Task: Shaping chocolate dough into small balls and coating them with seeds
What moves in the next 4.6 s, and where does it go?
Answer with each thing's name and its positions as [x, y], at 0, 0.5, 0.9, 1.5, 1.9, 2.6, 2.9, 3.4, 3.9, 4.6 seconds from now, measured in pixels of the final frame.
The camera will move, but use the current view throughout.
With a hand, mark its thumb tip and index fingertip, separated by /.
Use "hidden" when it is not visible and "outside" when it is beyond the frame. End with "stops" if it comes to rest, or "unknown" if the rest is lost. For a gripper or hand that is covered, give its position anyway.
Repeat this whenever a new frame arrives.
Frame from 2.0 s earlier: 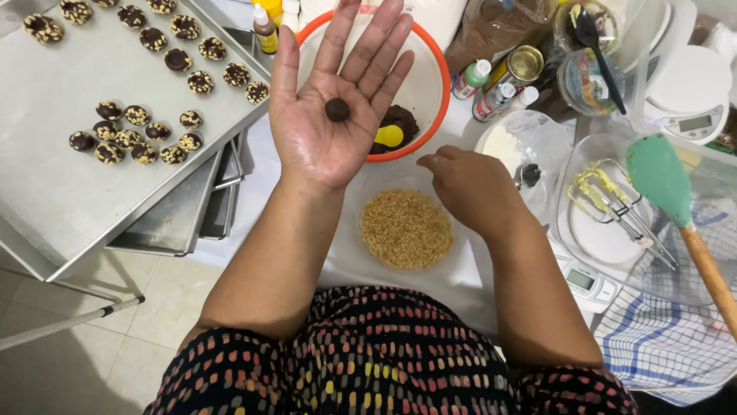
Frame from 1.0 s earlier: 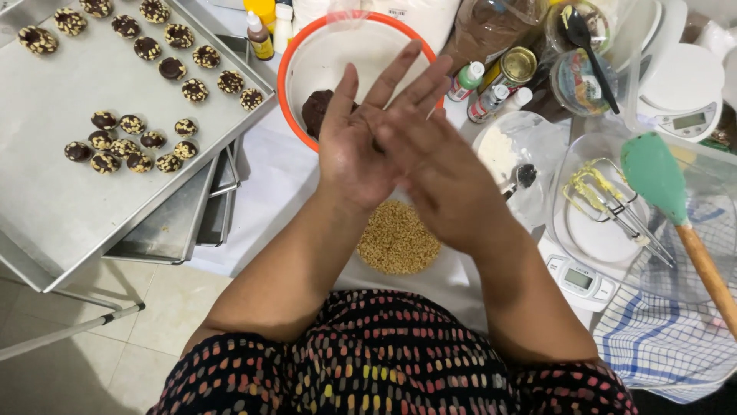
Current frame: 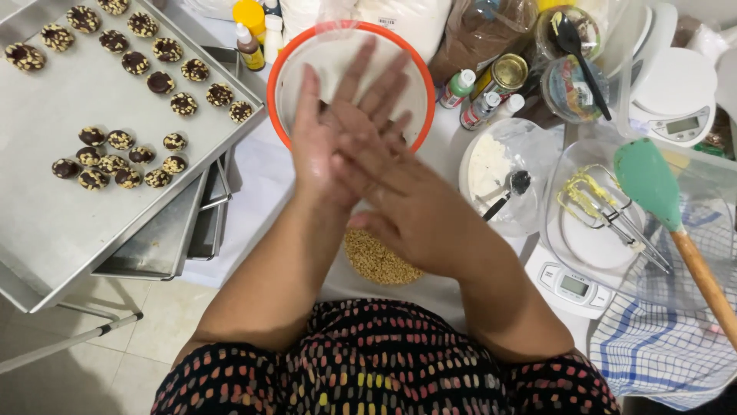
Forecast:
yellow measuring spoon: [314, 149] [314, 149] [314, 149] [314, 149] [314, 149] [314, 149] [314, 149] [314, 149] [314, 149] [371, 148]
small chocolate dough ball: [367, 139] [373, 135] [379, 131] hidden hidden hidden [408, 144] [404, 199] stops
left hand: [306, 69]/[372, 42] [336, 74]/[410, 60] [330, 62]/[399, 49] [347, 62]/[415, 46] [349, 67]/[419, 52] [335, 68]/[401, 42] [281, 53]/[342, 21] [262, 49]/[315, 13] [343, 100]/[360, 78] [365, 155]/[360, 140]
right hand: [350, 223]/[337, 161] [367, 187]/[366, 123] [378, 177]/[382, 115] [362, 199]/[353, 134] [371, 180]/[373, 112] [386, 154]/[372, 138] [413, 157]/[404, 127] [402, 207]/[403, 201] [441, 153]/[436, 137] [450, 125]/[441, 119]

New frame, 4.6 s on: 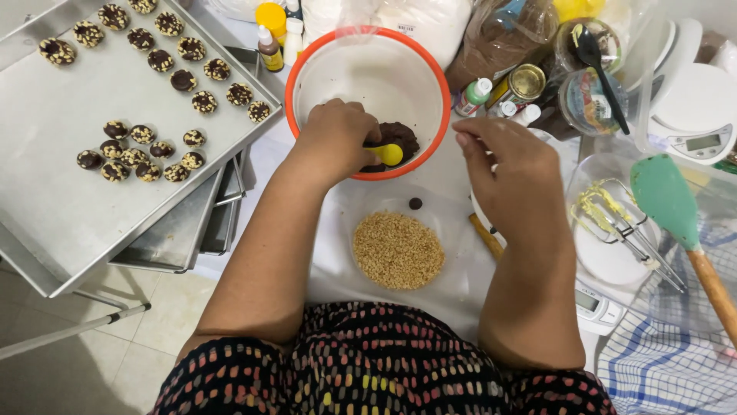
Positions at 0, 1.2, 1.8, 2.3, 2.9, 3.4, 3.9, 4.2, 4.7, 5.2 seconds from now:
yellow measuring spoon: [385, 153] [371, 89] [385, 128] [374, 122] [377, 123] [380, 124] [379, 118] [380, 126] [356, 114] [351, 118]
small chocolate dough piece: hidden [409, 115] [400, 100] [393, 92] [395, 94] [394, 98] [395, 94] [395, 99] [373, 82] [373, 87]
left hand: [378, 160]/[373, 145] [374, 91]/[376, 113] [396, 103]/[403, 126] [383, 92]/[388, 120] [383, 98]/[394, 121] [388, 96]/[385, 124] [385, 91]/[410, 108] [388, 101]/[389, 122] [358, 86]/[390, 88] [358, 90]/[377, 94]
right hand: [465, 135]/[457, 128] [407, 115]/[405, 109] [404, 103]/[405, 96] [427, 104]/[390, 81] [426, 112]/[387, 90] [431, 119]/[398, 84] [447, 124]/[417, 71] [437, 127]/[394, 85] [399, 148]/[402, 145] [405, 135]/[403, 132]

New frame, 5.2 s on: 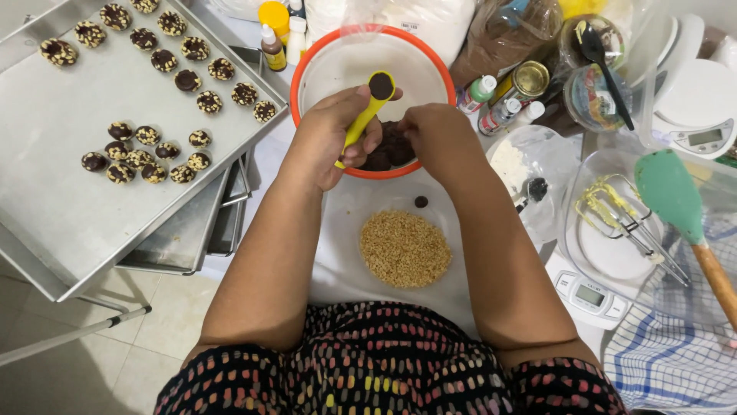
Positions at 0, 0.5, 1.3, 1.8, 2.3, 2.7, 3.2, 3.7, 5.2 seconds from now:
yellow measuring spoon: [365, 116] [387, 127] [382, 122] [384, 122] [386, 121] [397, 135] [405, 127] [383, 102] [398, 132]
small chocolate dough ball: [421, 202] [421, 202] [421, 202] [421, 202] [421, 202] [421, 202] [421, 202] [421, 202] [444, 152]
small chocolate dough piece: [381, 85] [403, 99] [398, 92] [403, 93] [405, 94] [421, 113] [423, 112] [424, 83] [383, 94]
left hand: [367, 88]/[385, 92] [395, 102]/[397, 126] [387, 96]/[388, 120] [386, 101]/[389, 124] [391, 103]/[413, 111] [407, 123]/[408, 142] [395, 132]/[416, 117] [379, 99]/[380, 119] [398, 117]/[412, 110]
right hand: [410, 133]/[408, 130] [407, 91]/[416, 88] [436, 107]/[406, 75] [427, 117]/[392, 89] [445, 104]/[442, 58] [410, 125]/[414, 90] [410, 116]/[416, 89] [421, 85]/[423, 66] [440, 163]/[443, 144]

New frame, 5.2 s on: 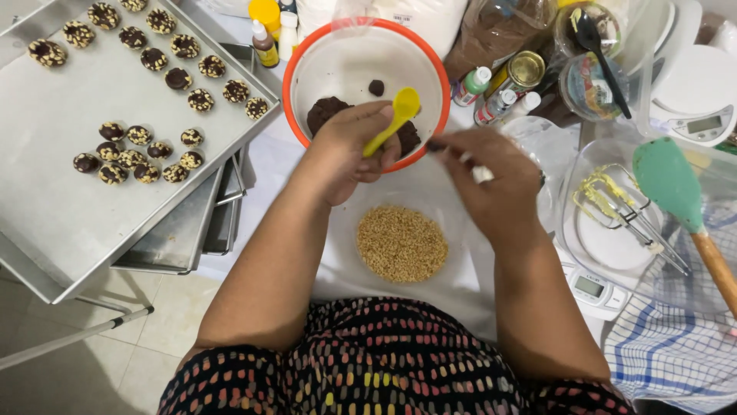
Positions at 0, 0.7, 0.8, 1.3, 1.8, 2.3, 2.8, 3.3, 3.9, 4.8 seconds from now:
yellow measuring spoon: [390, 126] [399, 137] [397, 137] [388, 136] [365, 117] [356, 113] [350, 113] [376, 122] [383, 126] [366, 128]
small chocolate dough ball: [435, 144] [421, 112] [417, 112] [410, 108] [384, 90] [374, 81] [365, 79] [391, 94] [392, 97] [373, 95]
left hand: [390, 110]/[405, 103] [402, 121]/[422, 114] [402, 121]/[423, 113] [390, 119]/[409, 112] [365, 101]/[400, 100] [357, 90]/[376, 86] [349, 88]/[369, 80] [375, 103]/[394, 98] [393, 104]/[404, 110] [371, 95]/[389, 112]
right hand: [433, 156]/[435, 137] [457, 130]/[449, 85] [422, 142]/[422, 95] [404, 147]/[398, 106] [451, 91]/[445, 62] [399, 140]/[401, 143] [399, 140]/[395, 137] [401, 89]/[409, 80] [399, 98]/[397, 91] [420, 106]/[377, 82]

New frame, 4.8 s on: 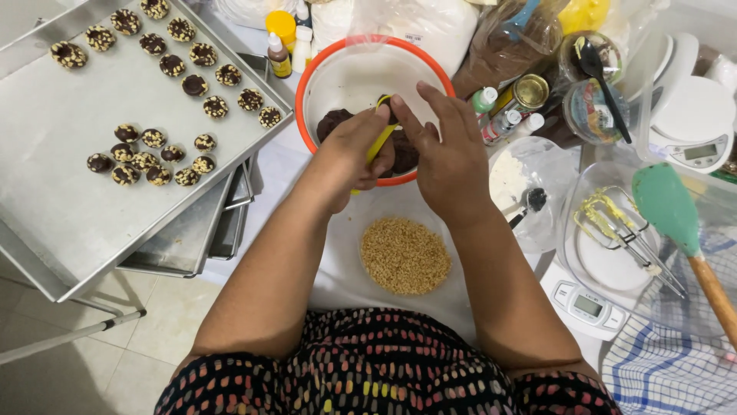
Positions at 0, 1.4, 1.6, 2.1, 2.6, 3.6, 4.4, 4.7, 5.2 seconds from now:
yellow measuring spoon: [379, 141] [383, 141] [383, 144] [383, 143] [389, 147] [390, 132] [349, 108] [353, 109] [354, 115]
small chocolate dough ball: [388, 110] [399, 115] [397, 118] [401, 112] [408, 123] [399, 112] [384, 72] [375, 91] [375, 91]
left hand: [386, 109]/[401, 126] [387, 122]/[405, 130] [388, 124]/[405, 127] [386, 125]/[400, 133] [396, 134]/[410, 126] [386, 128]/[402, 120] [347, 103]/[350, 112] [347, 104]/[358, 90] [349, 110]/[360, 96]
right hand: [435, 121]/[395, 97] [444, 128]/[416, 92] [435, 130]/[399, 102] [429, 132]/[386, 104] [396, 138]/[406, 92] [396, 114]/[397, 95] [413, 73]/[394, 43] [404, 150]/[406, 123] [407, 147]/[406, 139]

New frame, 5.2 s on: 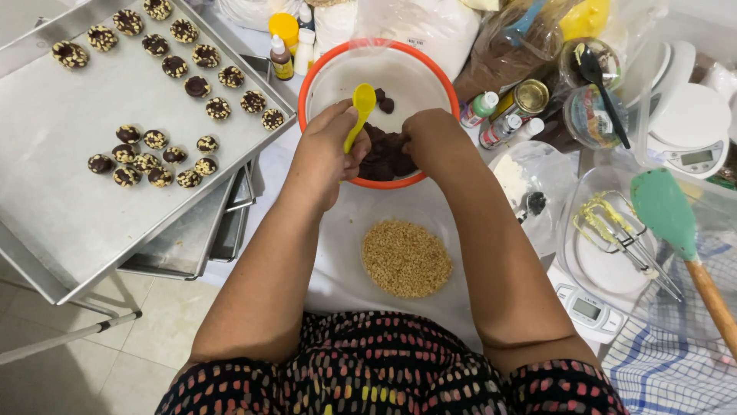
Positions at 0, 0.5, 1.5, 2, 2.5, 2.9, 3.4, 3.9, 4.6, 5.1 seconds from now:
yellow measuring spoon: [358, 119] [382, 131] [392, 160] [380, 147] [384, 143] [383, 145] [384, 142] [379, 140] [367, 143] [374, 145]
small chocolate dough lump: hidden [421, 118] [416, 133] [391, 116] [391, 113] [397, 115] [398, 113] [394, 110] [378, 117] [386, 119]
left hand: [354, 115]/[364, 100] [380, 123]/[389, 111] [404, 123]/[419, 132] [382, 109]/[403, 127] [391, 106]/[407, 134] [383, 105]/[401, 138] [385, 101]/[402, 157] [378, 104]/[399, 144] [368, 120]/[381, 117] [374, 122]/[387, 116]
right hand: [409, 151]/[408, 142] [414, 142]/[413, 103] [411, 139]/[413, 122] [423, 130]/[431, 111] [431, 130]/[395, 105] [437, 129]/[399, 104] [442, 129]/[395, 98] [442, 127]/[399, 96] [404, 149]/[402, 144] [412, 122]/[413, 117]

